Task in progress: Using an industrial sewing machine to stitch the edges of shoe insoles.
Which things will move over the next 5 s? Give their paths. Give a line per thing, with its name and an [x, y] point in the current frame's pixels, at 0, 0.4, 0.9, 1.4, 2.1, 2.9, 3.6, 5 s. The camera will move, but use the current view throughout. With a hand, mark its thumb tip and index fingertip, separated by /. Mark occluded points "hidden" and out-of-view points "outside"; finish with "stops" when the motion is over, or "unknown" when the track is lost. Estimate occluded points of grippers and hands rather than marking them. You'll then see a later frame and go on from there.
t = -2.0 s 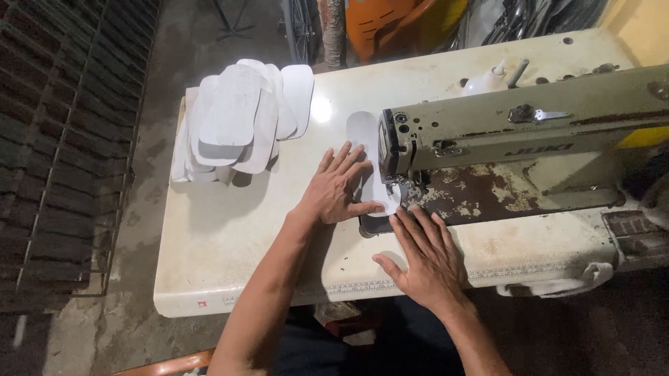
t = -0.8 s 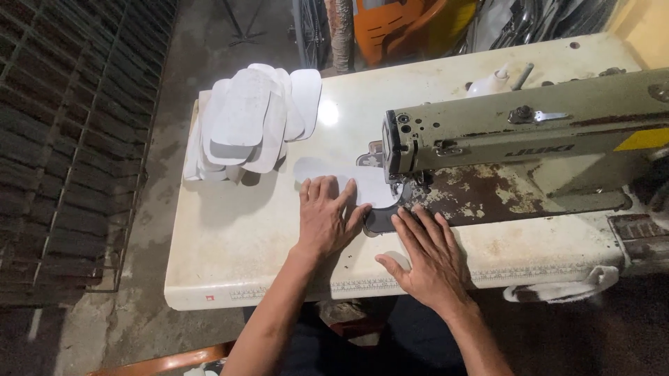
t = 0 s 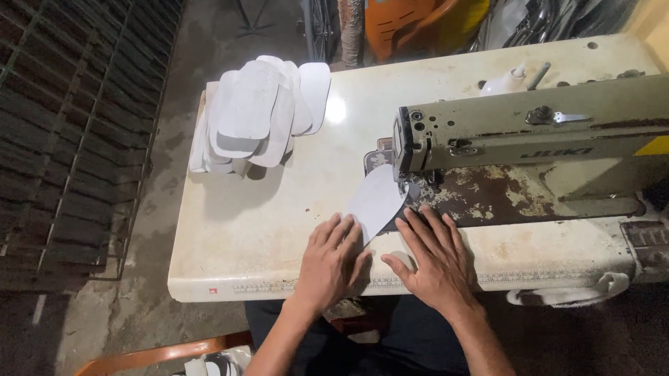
white shoe insole: [368, 212] [380, 215] [382, 211] [381, 202] [379, 187] [378, 170] [374, 157] [380, 228]
left hand: [368, 253]/[359, 224] [387, 283]/[380, 250] [373, 277]/[381, 247] [380, 258]/[380, 226] [380, 241]/[377, 190] [380, 218]/[374, 171] [381, 202]/[376, 160] [392, 290]/[387, 251]
right hand: [387, 260]/[399, 220] [388, 256]/[404, 218] [390, 255]/[406, 215] [390, 253]/[406, 215] [390, 250]/[406, 215] [389, 251]/[407, 215] [389, 251]/[405, 215] [396, 249]/[407, 217]

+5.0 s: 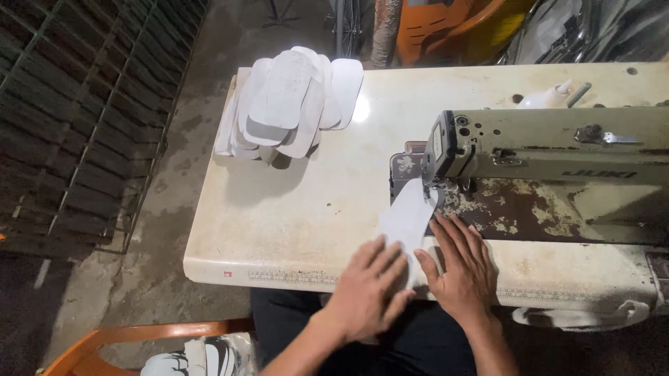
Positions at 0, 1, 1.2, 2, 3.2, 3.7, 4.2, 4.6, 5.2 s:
white shoe insole: [406, 230] [413, 217] [416, 215] [412, 189] [419, 159] [420, 141] stops
off-white shoe insole: hidden hidden hidden hidden hidden hidden [184, 333] [391, 284] [421, 257]
left hand: [412, 293]/[408, 254] [402, 282]/[405, 263] [383, 280]/[385, 267] outside unknown
right hand: [418, 253]/[432, 222] [410, 262]/[417, 232] [406, 265]/[417, 232] [411, 255]/[419, 237] [410, 256]/[426, 221] [410, 255]/[425, 222] [412, 257]/[429, 224] [417, 259]/[432, 228] [438, 258]/[439, 228]

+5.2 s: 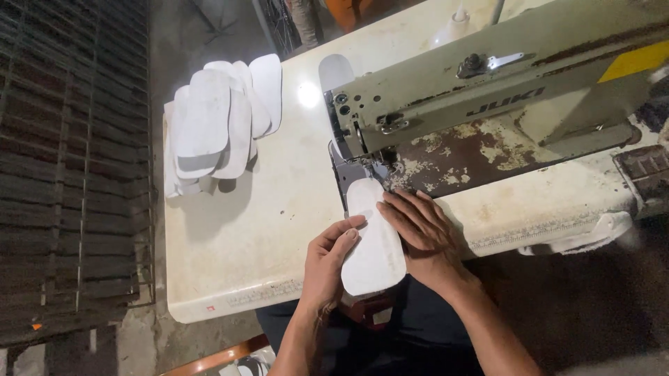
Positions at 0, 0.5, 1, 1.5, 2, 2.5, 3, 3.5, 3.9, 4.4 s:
white shoe insole: [334, 81] [334, 81] [342, 83] [211, 97] [212, 114] stops
off-white shoe insole: [371, 238] [373, 232] [371, 229] [366, 220] [360, 212] [356, 200] [354, 188] [355, 174] [354, 166] [350, 159]
left hand: [356, 232]/[364, 222] [338, 208]/[338, 192] [343, 157]/[343, 133] [190, 143]/[181, 118] [346, 231]/[339, 191] [362, 248]/[354, 204] [368, 255]/[352, 199] [366, 237]/[353, 178] [363, 225]/[349, 167] [360, 212]/[345, 159]
right hand: [391, 233]/[380, 204] [388, 241]/[370, 215] [387, 262]/[373, 210] [374, 269]/[364, 224] [364, 268]/[360, 217] [359, 251]/[363, 210] [366, 244]/[375, 208] [363, 232]/[382, 199] [369, 225]/[382, 191] [365, 215]/[380, 179]

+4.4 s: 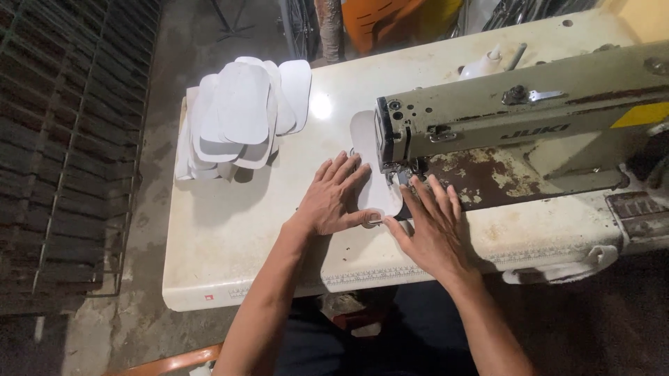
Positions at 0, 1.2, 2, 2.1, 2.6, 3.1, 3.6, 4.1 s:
off-white shoe insole: [375, 167] [362, 146] [335, 176] [333, 183] [356, 198] [373, 220] [378, 207] [373, 191]
left hand: [379, 219]/[368, 167] [382, 197]/[367, 154] [371, 210]/[358, 180] [369, 216]/[349, 184] [369, 250]/[359, 222] [403, 293]/[388, 264] [388, 274]/[386, 257] [362, 297]/[371, 272]
right hand: [385, 222]/[403, 190] [386, 213]/[399, 192] [389, 215]/[396, 196] [389, 215]/[395, 197] [393, 214]/[392, 200] [396, 213]/[397, 200] stops

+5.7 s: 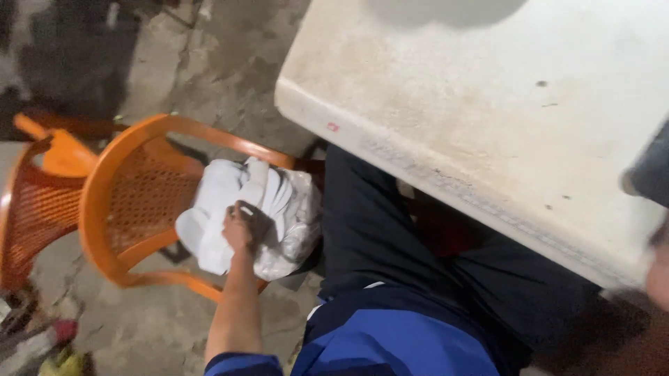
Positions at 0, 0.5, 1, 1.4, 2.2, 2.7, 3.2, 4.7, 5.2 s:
white shoe insole: hidden hidden [244, 177] [632, 286] outside outside outside outside outside
left hand: [248, 216]/[236, 202] [241, 207]/[233, 209] [247, 163]/[241, 161] [575, 221]/[571, 218] [655, 273]/[638, 276] [654, 245]/[631, 240] outside unknown

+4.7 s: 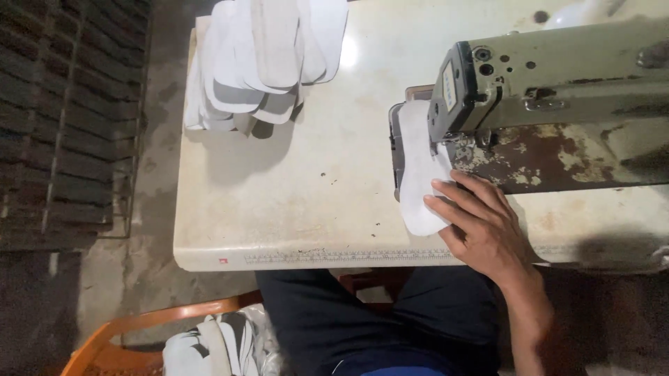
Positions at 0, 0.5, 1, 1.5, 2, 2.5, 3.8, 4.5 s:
white shoe insole: [422, 169] [418, 151] [420, 138] [429, 123] [439, 102] [439, 102] [387, 47] [262, 16]
long off-white fabric strip: [215, 348] [215, 348] [103, 336] [387, 262] [437, 270] [447, 246] [435, 205] [428, 167]
right hand: [442, 218]/[428, 199] [441, 205]/[425, 195] [439, 201]/[446, 172] [439, 207]/[443, 178] [438, 217]/[434, 194] [455, 208]/[437, 192] [456, 230]/[432, 191] [449, 223]/[432, 190]

